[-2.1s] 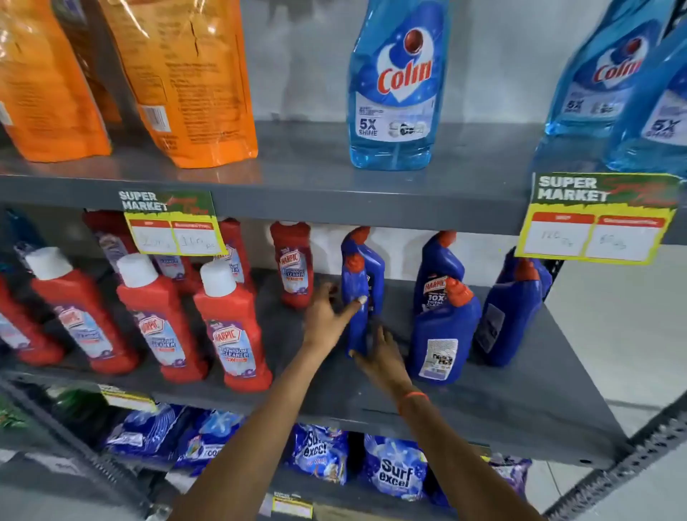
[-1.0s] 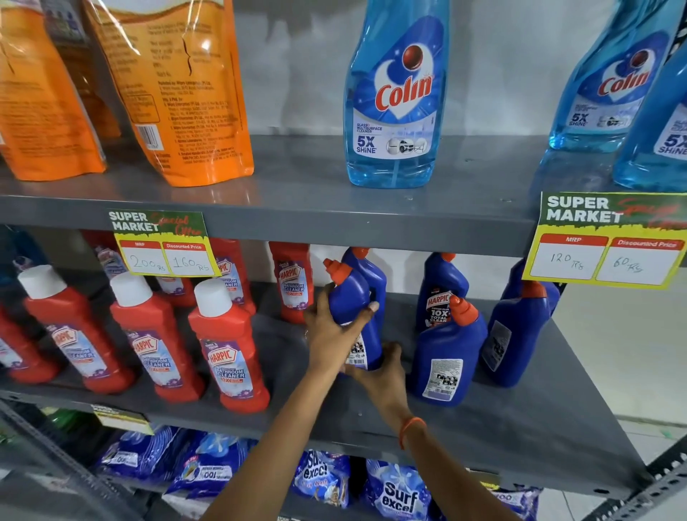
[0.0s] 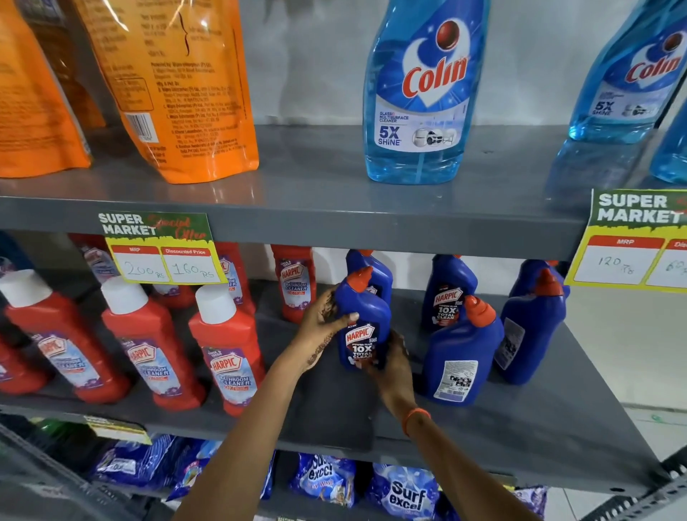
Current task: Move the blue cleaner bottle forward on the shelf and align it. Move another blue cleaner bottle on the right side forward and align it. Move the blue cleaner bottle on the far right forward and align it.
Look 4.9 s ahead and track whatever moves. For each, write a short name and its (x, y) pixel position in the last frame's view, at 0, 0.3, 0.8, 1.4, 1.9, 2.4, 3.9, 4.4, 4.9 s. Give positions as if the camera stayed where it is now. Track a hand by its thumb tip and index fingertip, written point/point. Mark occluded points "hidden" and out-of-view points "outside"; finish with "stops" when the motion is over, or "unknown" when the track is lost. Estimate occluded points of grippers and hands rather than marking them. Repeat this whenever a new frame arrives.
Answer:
blue Harpic cleaner bottle: (462, 354) (462, 354) (462, 354) (460, 352) (488, 340) (460, 332) (459, 345) stops
blue Harpic cleaner bottle: (528, 330) (528, 330) (528, 330) (528, 330) (528, 330) (528, 330) (543, 328) (566, 354) (590, 344)
left hand: (357, 320)/(350, 293) (357, 320)/(351, 296) (393, 313)/(370, 271) (473, 356)/(458, 327) (476, 314)/(477, 310) (464, 330)/(455, 303) (554, 343)/(536, 302) (588, 358)/(569, 323) (596, 328)/(576, 324)
right hand: (360, 361)/(382, 330) (359, 364)/(384, 333) (410, 348)/(427, 316) (455, 392)/(477, 360) (476, 399)/(473, 353) (455, 374)/(459, 341) (527, 365)/(536, 355) (561, 388)/(578, 372) (577, 398)/(585, 361)

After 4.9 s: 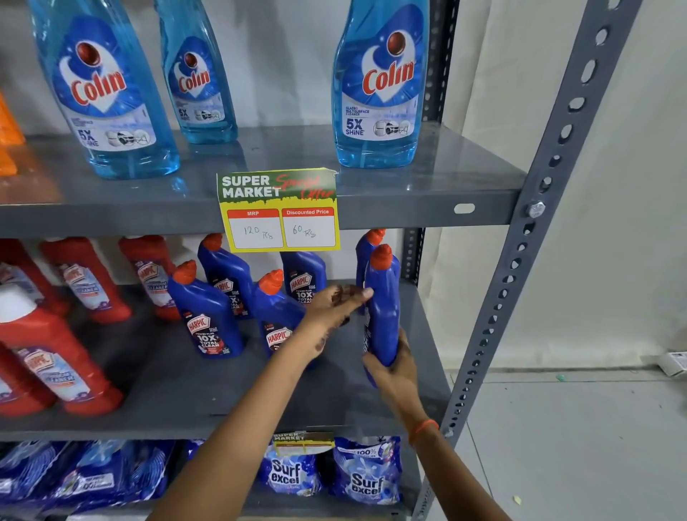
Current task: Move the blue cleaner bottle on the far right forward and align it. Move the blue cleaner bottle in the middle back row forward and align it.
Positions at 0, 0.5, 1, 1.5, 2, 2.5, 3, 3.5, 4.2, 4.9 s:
blue Harpic cleaner bottle: (279, 317) (279, 317) (279, 317) (279, 317) (279, 317) (279, 317) (279, 317) (289, 345) (290, 359) (292, 362)
blue Harpic cleaner bottle: (382, 308) (375, 314) (380, 307) (389, 340) (392, 357) (392, 356) (386, 360) stops
left hand: (372, 293)/(367, 292) (377, 307)/(370, 290) (381, 327)/(373, 310) (383, 374)/(375, 351) (387, 396)/(375, 365) (385, 395)/(360, 352) (273, 347)/(248, 318) (276, 376)/(272, 354) (279, 392)/(270, 361) (181, 327)/(172, 312)
right hand: (365, 354)/(378, 323) (386, 326)/(389, 306) (388, 326)/(388, 316) (411, 370)/(406, 358) (415, 393)/(407, 378) (409, 392)/(422, 371) (293, 356)/(310, 326) (299, 377)/(305, 359) (300, 385)/(315, 363) (203, 315)/(217, 289)

